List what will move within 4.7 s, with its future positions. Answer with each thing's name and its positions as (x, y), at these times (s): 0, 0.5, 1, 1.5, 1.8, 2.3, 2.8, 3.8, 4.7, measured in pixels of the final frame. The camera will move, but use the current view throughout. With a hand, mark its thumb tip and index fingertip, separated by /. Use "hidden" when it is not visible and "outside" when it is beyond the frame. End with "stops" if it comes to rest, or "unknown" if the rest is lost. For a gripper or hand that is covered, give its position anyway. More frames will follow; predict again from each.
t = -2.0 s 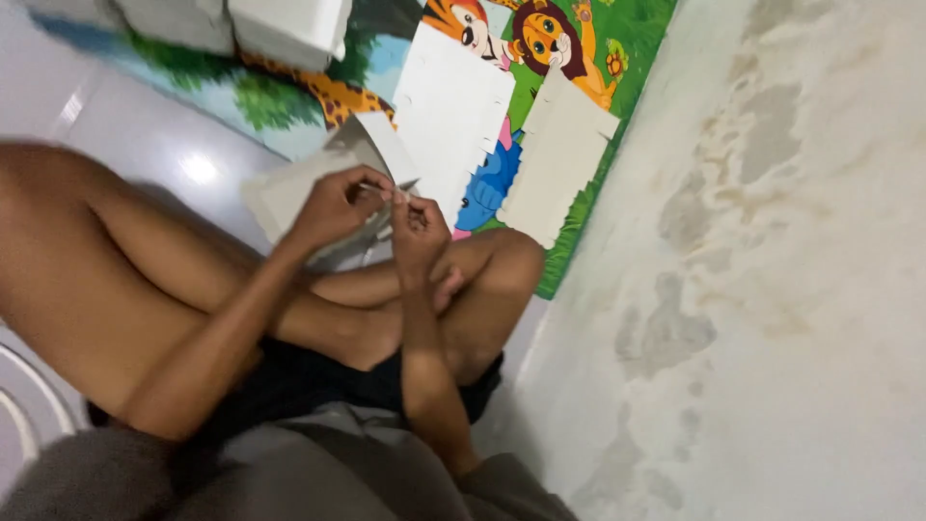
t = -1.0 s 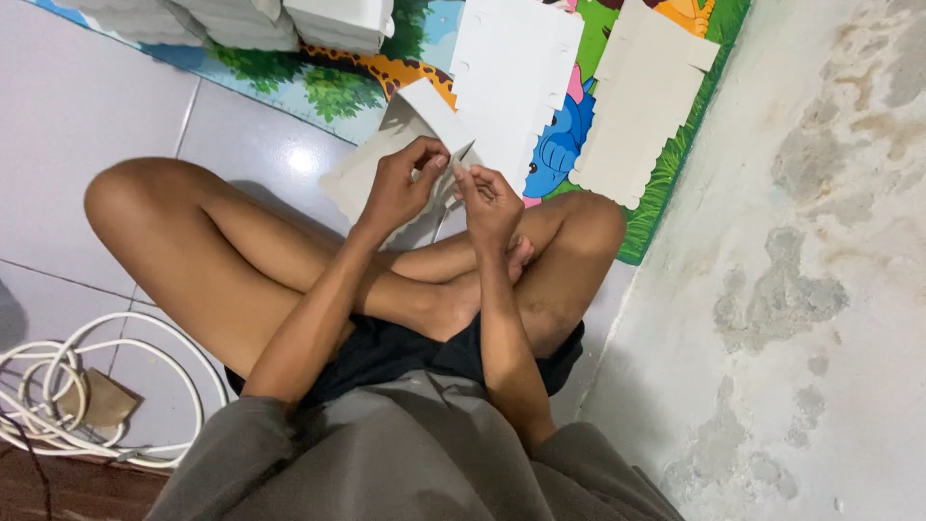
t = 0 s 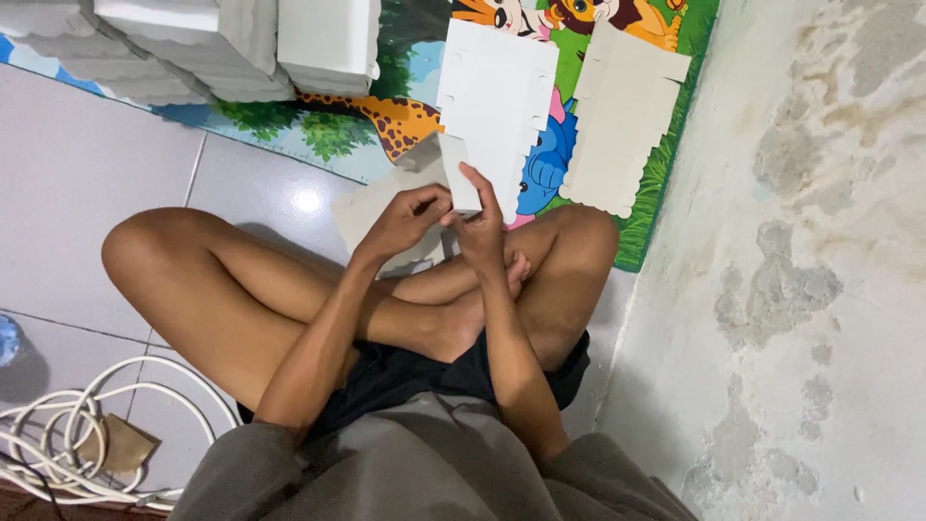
white cardboard folding box: (408, 205) (410, 229) (445, 236) (412, 197) (439, 157) (443, 141) (439, 153) (446, 165) (420, 166)
left hand: (448, 201)/(457, 207) (447, 285)/(461, 282) (429, 284)/(437, 286) (410, 267)/(426, 267) (401, 177)/(363, 148) (387, 195)/(404, 151) (380, 175)/(388, 156) (417, 169)/(404, 161) (452, 200)/(442, 190)
right hand: (442, 221)/(468, 165) (533, 172)/(488, 156) (471, 192)/(459, 181) (459, 205)/(472, 182) (479, 204)/(500, 173) (471, 204)/(474, 162) (473, 206)/(472, 189) (464, 214)/(466, 173) (448, 201)/(458, 170)

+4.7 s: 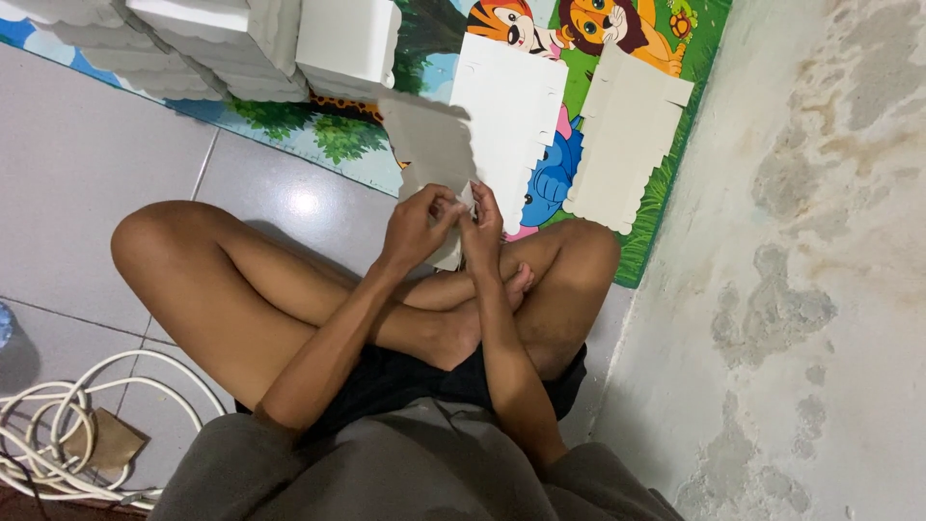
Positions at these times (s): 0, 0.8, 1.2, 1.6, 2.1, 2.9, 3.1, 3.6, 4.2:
white cardboard folding box: (431, 174) (396, 162) (404, 175) (406, 185) (406, 198) (406, 179) (409, 175) (416, 172) (433, 183)
left hand: (462, 209)/(453, 198) (430, 187)/(432, 170) (430, 197)/(439, 184) (438, 192)/(440, 191) (436, 198)/(438, 195) (434, 188)/(440, 187) (442, 197)/(447, 190) (447, 203)/(448, 199) (432, 235)/(438, 224)
right hand: (457, 210)/(467, 179) (448, 201)/(449, 201) (448, 200)/(446, 208) (447, 200)/(447, 205) (449, 203)/(447, 212) (451, 206)/(445, 202) (456, 207)/(449, 203) (450, 205)/(446, 206) (502, 205)/(492, 195)

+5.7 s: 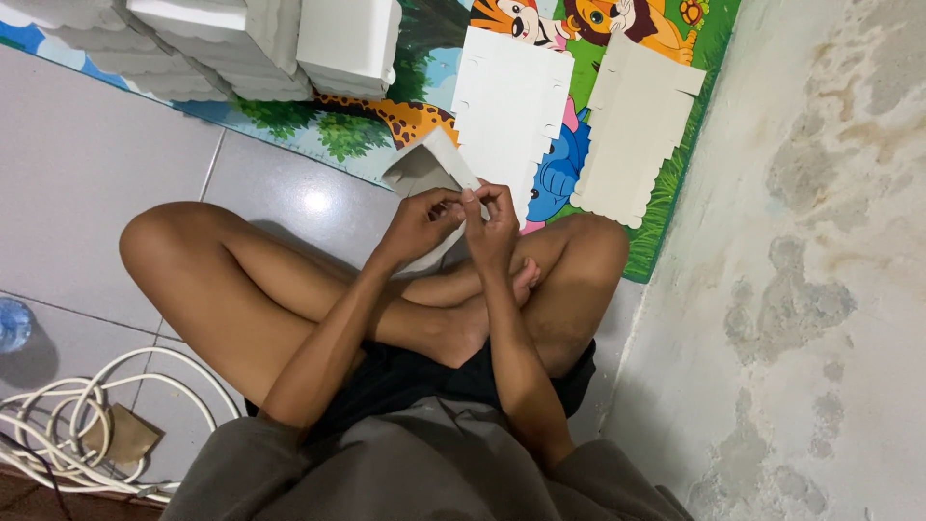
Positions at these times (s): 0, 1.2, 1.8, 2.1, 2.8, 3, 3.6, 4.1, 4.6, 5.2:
white cardboard folding box: (430, 195) (418, 202) (417, 200) (419, 204) (422, 211) (424, 215) (456, 187) (491, 175) (429, 237) (423, 209)
left hand: (464, 211)/(469, 200) (434, 199)/(438, 216) (440, 194)/(439, 210) (441, 205)/(443, 195) (443, 217)/(453, 194) (453, 212)/(452, 184) (442, 190)/(461, 197) (429, 185)/(395, 155) (388, 169)/(410, 158) (386, 166)/(389, 146)
right hand: (470, 191)/(479, 197) (457, 197)/(454, 207) (455, 198)/(453, 204) (460, 197)/(457, 195) (466, 193)/(459, 188) (458, 188)/(460, 168) (508, 186)/(504, 168) (553, 194)/(562, 178) (529, 195)/(508, 185) (486, 194)/(488, 180)

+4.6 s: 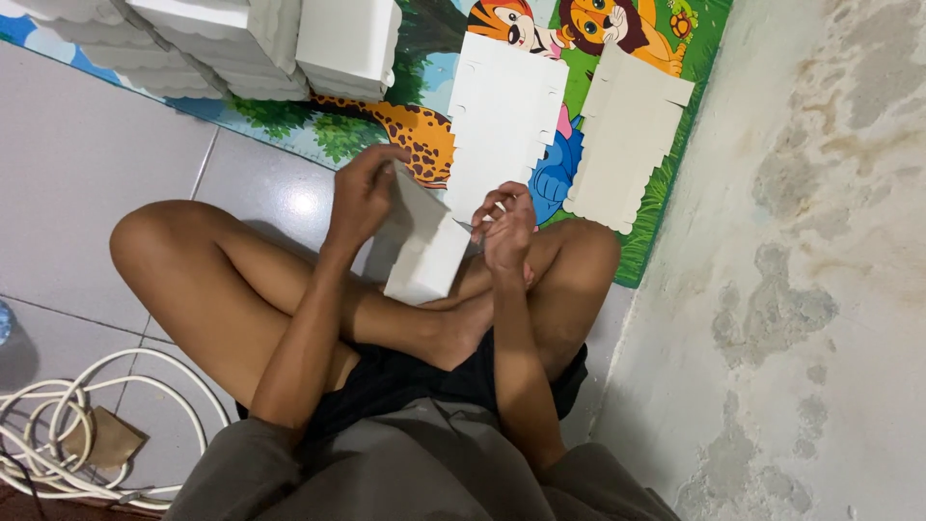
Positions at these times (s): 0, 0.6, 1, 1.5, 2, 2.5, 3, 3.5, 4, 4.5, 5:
white cardboard folding box: (427, 239) (422, 210) (427, 210) (429, 216) (419, 227) (420, 234) (421, 243) (423, 242) (411, 216) (407, 204) (406, 198)
left hand: (388, 170)/(411, 159) (387, 167)/(391, 147) (392, 161)/(378, 152) (396, 169)/(414, 183) (380, 174)/(408, 170) (388, 186)/(408, 183) (446, 192)/(438, 177) (437, 191)/(432, 173) (437, 188)/(432, 188) (451, 204)/(450, 205) (450, 203)/(454, 198)
right hand: (525, 200)/(505, 189) (484, 197)/(485, 184) (481, 198)/(485, 182) (485, 195)/(481, 178) (476, 198)/(480, 188) (471, 200)/(458, 192) (457, 203)/(446, 195) (456, 202)/(460, 189) (453, 206)/(459, 202) (460, 206)/(462, 203) (461, 204)/(461, 204)

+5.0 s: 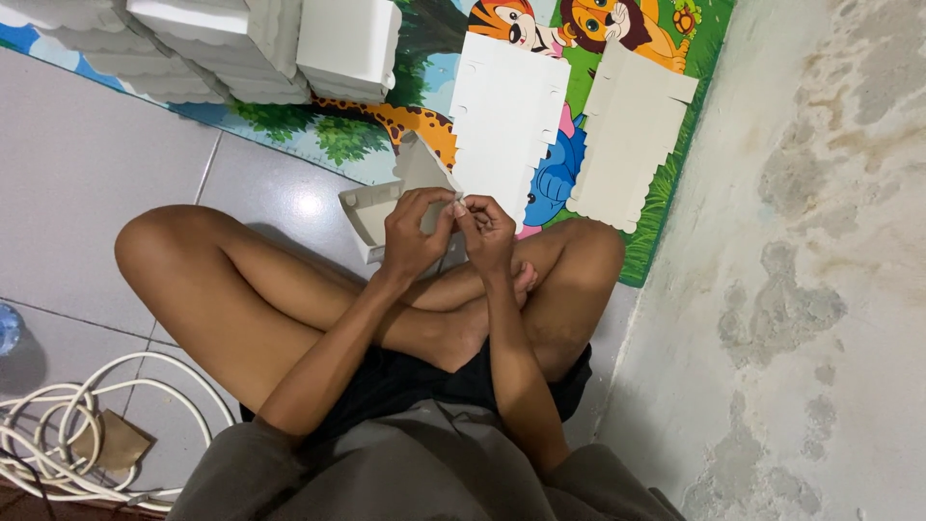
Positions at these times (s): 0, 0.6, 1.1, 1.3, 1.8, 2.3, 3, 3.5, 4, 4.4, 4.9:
white cardboard folding box: (405, 200) (406, 207) (411, 198) (410, 199) (412, 198) (406, 205) (405, 208) (420, 195) (436, 166) (423, 151) (388, 180)
left hand: (450, 204)/(454, 199) (448, 210)/(459, 206) (453, 208)/(454, 201) (450, 209)/(451, 202) (447, 218)/(459, 196) (445, 209)/(454, 197) (447, 204)/(441, 200) (468, 226)/(474, 223) (422, 245)/(441, 234) (451, 217)/(445, 222) (456, 209)/(455, 224)
right hand: (461, 205)/(461, 205) (460, 207)/(461, 205) (463, 203)/(466, 201) (458, 204)/(464, 202) (459, 204)/(466, 206) (445, 214)/(455, 178) (450, 207)/(458, 173) (500, 192)/(475, 170) (505, 185)/(505, 171) (463, 191)/(484, 182) (458, 192)/(466, 211)

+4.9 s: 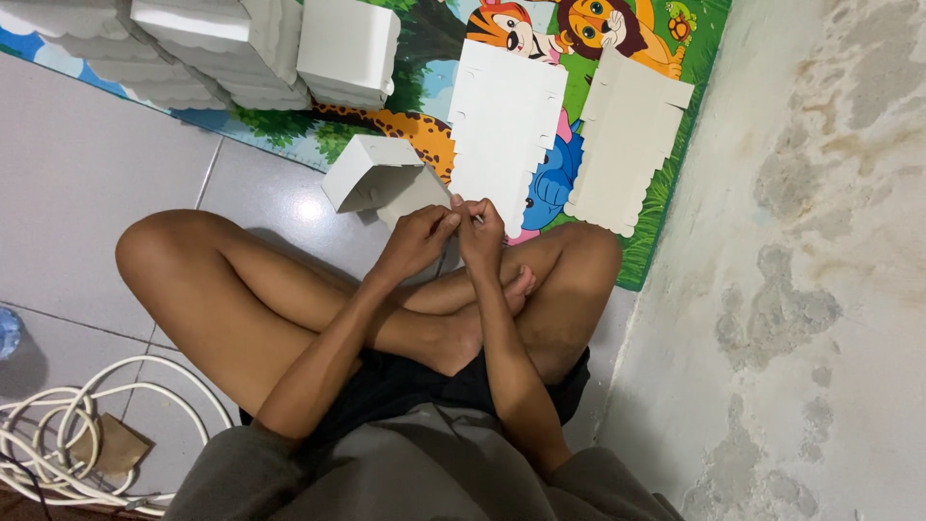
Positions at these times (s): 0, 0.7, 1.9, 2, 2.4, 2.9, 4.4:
white cardboard folding box: (388, 185) (393, 170) (384, 186) (397, 178) (400, 178) (389, 190) (418, 208)
left hand: (456, 214)/(454, 228) (413, 220)/(407, 232) (437, 229)/(434, 234) (442, 229)/(438, 233) (448, 230)/(448, 233) (452, 218)/(444, 198) (394, 178)/(385, 160)
right hand: (457, 197)/(465, 215) (433, 230)/(428, 235) (435, 226)/(437, 230) (444, 221)/(447, 227) (445, 227)/(456, 230) (451, 213)/(454, 221) (457, 202)/(444, 191)

